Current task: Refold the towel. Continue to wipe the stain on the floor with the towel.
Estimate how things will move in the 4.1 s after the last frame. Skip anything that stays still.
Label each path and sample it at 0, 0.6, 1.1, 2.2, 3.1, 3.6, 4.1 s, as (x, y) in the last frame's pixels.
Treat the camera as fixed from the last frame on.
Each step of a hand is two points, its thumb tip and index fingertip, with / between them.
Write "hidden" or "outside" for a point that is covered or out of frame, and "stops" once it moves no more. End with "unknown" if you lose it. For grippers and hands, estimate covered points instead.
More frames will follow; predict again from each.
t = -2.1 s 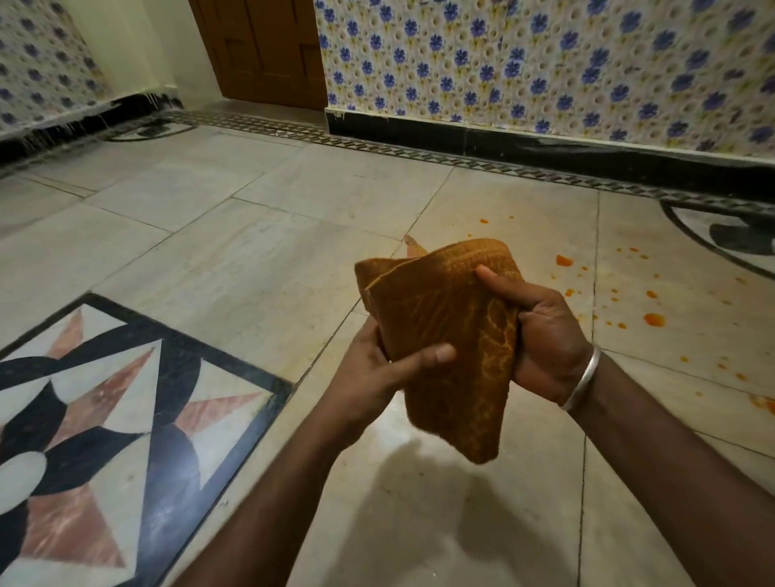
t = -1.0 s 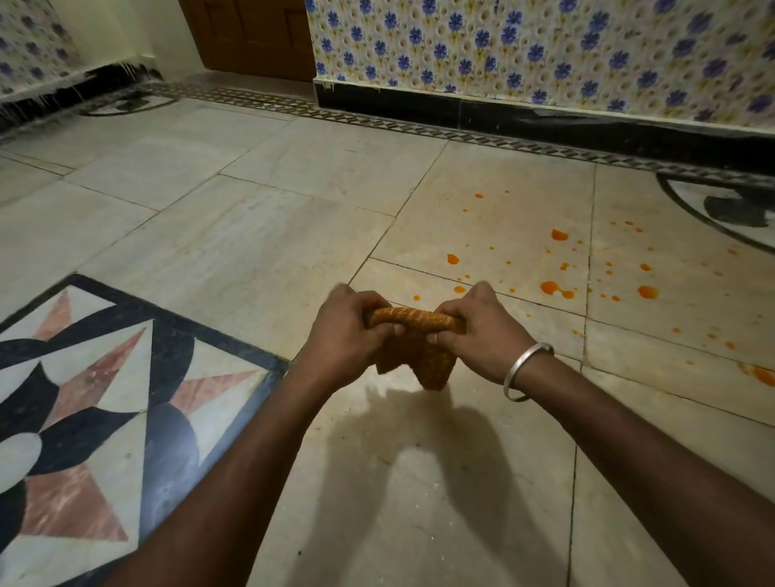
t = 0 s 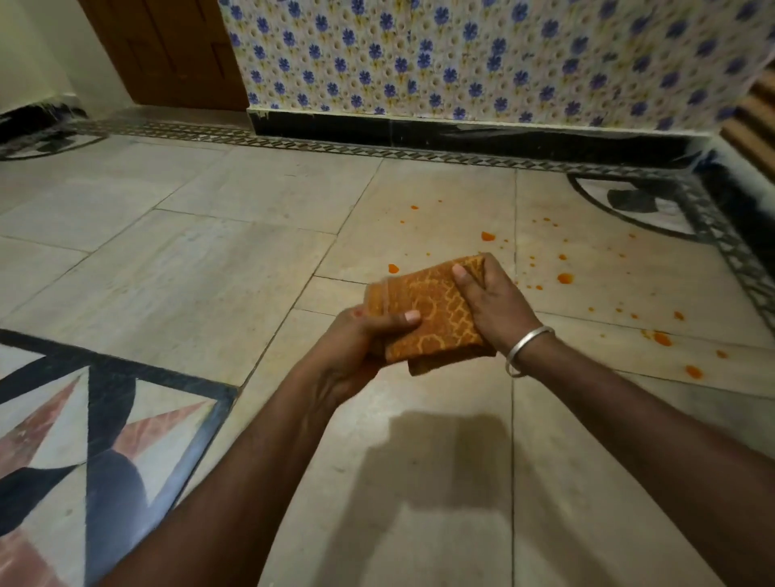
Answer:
orange patterned towel: (431, 313) (589, 230) (699, 155) (710, 317) (731, 362) (716, 366) (694, 372)
left hand: (416, 320)/(410, 303) (585, 221)/(573, 211) (678, 160)/(677, 156) (683, 316)/(686, 312) (773, 391)/outside (769, 391)/(760, 358) (751, 398)/(733, 362)
right hand: (455, 259)/(460, 267) (611, 194)/(629, 195) (719, 136)/(714, 128) (752, 347)/(755, 334) outside (767, 405)/outside (767, 405)/outside

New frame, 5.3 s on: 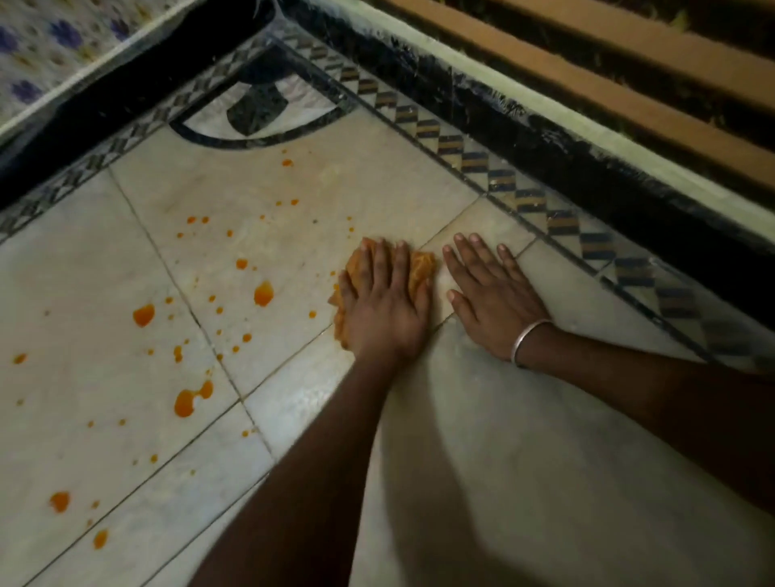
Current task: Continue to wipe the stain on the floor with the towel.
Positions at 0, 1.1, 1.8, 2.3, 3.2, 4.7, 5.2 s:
orange patterned towel: (380, 290) (364, 303) (357, 359) (359, 245) (350, 223) (237, 300) (224, 326)
left hand: (423, 279)/(396, 244) (407, 290)/(376, 255) (337, 325)/(356, 315) (250, 229)/(263, 234) (385, 213)/(365, 182) (206, 288)/(175, 272) (260, 297)/(231, 274)
right hand: (455, 292)/(452, 249) (449, 304)/(439, 261) (449, 305)/(438, 263) (445, 286)/(438, 247) (420, 247)/(420, 209) (313, 296)/(306, 256) (305, 296)/(296, 258)

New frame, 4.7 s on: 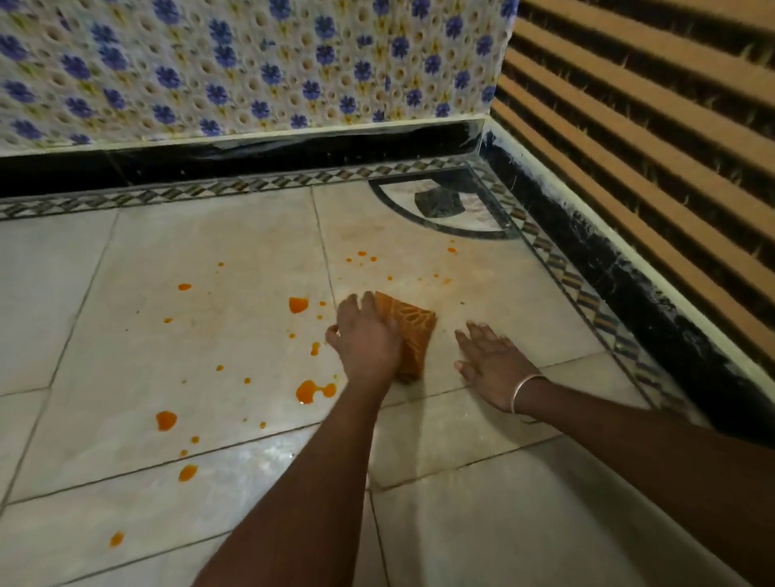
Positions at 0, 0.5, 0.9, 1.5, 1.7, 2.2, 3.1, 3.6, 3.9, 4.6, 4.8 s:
orange patterned towel: (400, 334) (368, 347) (355, 326) (355, 353) (379, 374) (400, 363) (325, 439) (269, 423) (357, 410) (309, 465) (266, 470)
left hand: (387, 314)/(365, 291) (409, 339)/(390, 311) (392, 320)/(381, 295) (393, 343)/(375, 315) (425, 368)/(397, 335) (398, 357)/(391, 366) (359, 436)/(326, 401) (302, 418)/(271, 388) (397, 408)/(368, 370) (326, 472)/(322, 459) (223, 443)/(253, 435)
right hand: (458, 361)/(458, 327) (442, 357)/(442, 323) (446, 355)/(449, 324) (447, 356)/(450, 325) (449, 356)/(451, 326) (447, 356)/(449, 325) (417, 401)/(412, 363) (418, 401)/(413, 363) (418, 402)/(412, 363) (417, 400)/(412, 365) (396, 407)/(386, 370)

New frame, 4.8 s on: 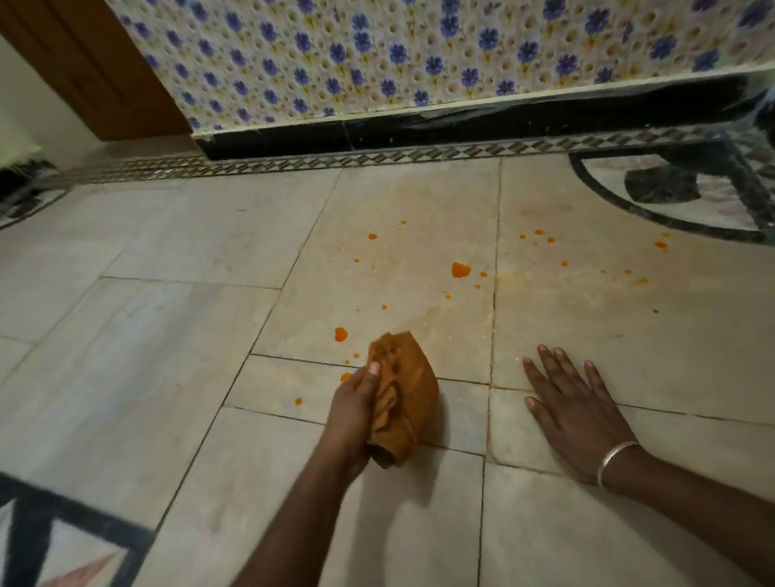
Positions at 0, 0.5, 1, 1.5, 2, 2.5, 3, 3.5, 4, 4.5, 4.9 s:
orange patterned towel: (400, 397) (362, 375) (346, 387) (307, 360) (300, 345) (348, 413) (257, 370) (318, 339) (303, 369) (251, 416) (356, 317)
left hand: (374, 362)/(396, 366) (390, 382)/(373, 349) (379, 384)/(349, 360) (332, 356)/(307, 338) (326, 342)/(299, 325) (362, 424)/(348, 415) (180, 355)/(181, 370) (342, 336)/(321, 310) (325, 358)/(292, 340) (271, 436)/(261, 423) (325, 281)/(351, 299)
right hand: (533, 394)/(531, 356) (414, 383)/(414, 347) (417, 386)/(421, 349) (419, 385)/(429, 343) (418, 385)/(428, 345) (416, 384)/(429, 347) (383, 381)/(393, 347) (359, 398)/(364, 358) (361, 398)/(366, 361) (357, 397)/(366, 362) (385, 285)/(390, 279)

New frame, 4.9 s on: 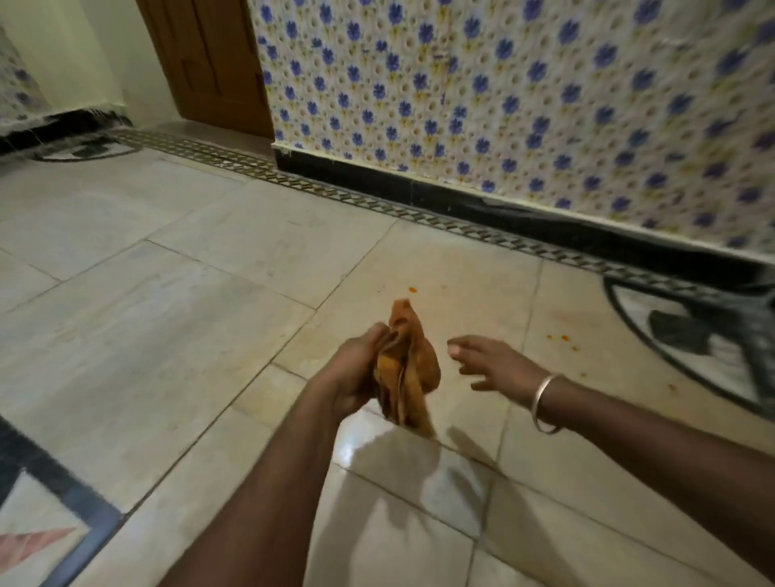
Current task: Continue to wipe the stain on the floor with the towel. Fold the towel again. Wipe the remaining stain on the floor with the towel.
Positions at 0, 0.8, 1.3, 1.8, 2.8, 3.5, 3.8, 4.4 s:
orange patterned towel: (407, 367) (460, 247) (380, 236) (398, 245) (484, 255) (715, 315) (681, 408) (689, 382)
left hand: (390, 325)/(406, 348) (439, 188)/(472, 204) (352, 190)/(377, 201) (397, 222)/(382, 219) (479, 235)/(472, 238) (669, 301)/(687, 301) (659, 398)/(657, 398) (713, 395)/(716, 372)
right hand: (447, 348)/(445, 342) (500, 217)/(485, 199) (457, 255)/(432, 247) (400, 215)/(401, 225) (506, 238)/(503, 229) (763, 331)/(744, 314) (719, 465)/(734, 437) (708, 453)/(746, 444)

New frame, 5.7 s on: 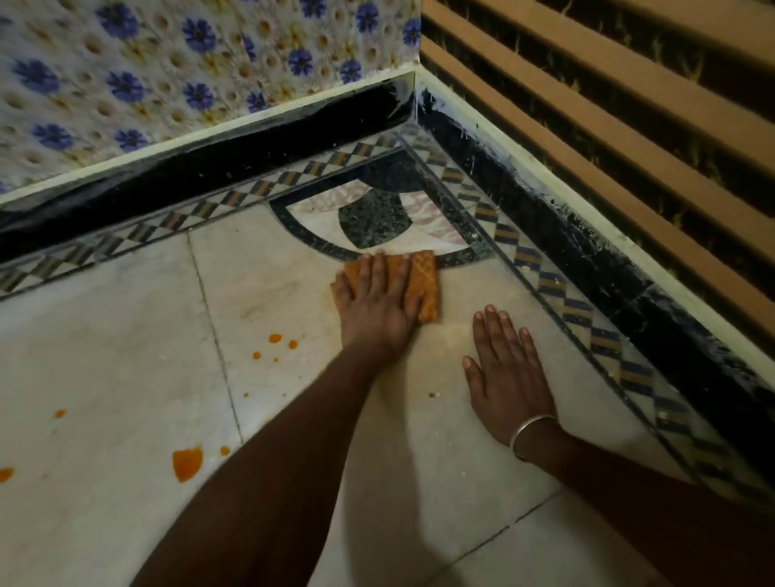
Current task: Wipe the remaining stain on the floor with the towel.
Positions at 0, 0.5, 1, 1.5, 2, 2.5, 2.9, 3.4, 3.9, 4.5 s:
orange patterned towel: (390, 288) (371, 360) (360, 413) (329, 339) (323, 402) (264, 411) (290, 340) (289, 453) (297, 551) (200, 466)
left hand: (421, 291)/(403, 255) (412, 387)/(400, 351) (334, 346)/(338, 367) (369, 334)/(350, 293) (361, 391)/(318, 353) (299, 393)/(256, 363) (327, 327)/(295, 295) (328, 459)/(292, 427) (298, 514)/(298, 501) (264, 437)/(231, 395)
right hand: (471, 358)/(482, 316) (473, 360)/(487, 318) (435, 343)/(441, 299) (393, 336)/(387, 299) (391, 338)/(388, 300) (391, 338)/(389, 302) (385, 346)/(388, 304) (401, 340)/(390, 317) (366, 378)/(357, 348) (280, 435)/(268, 388)

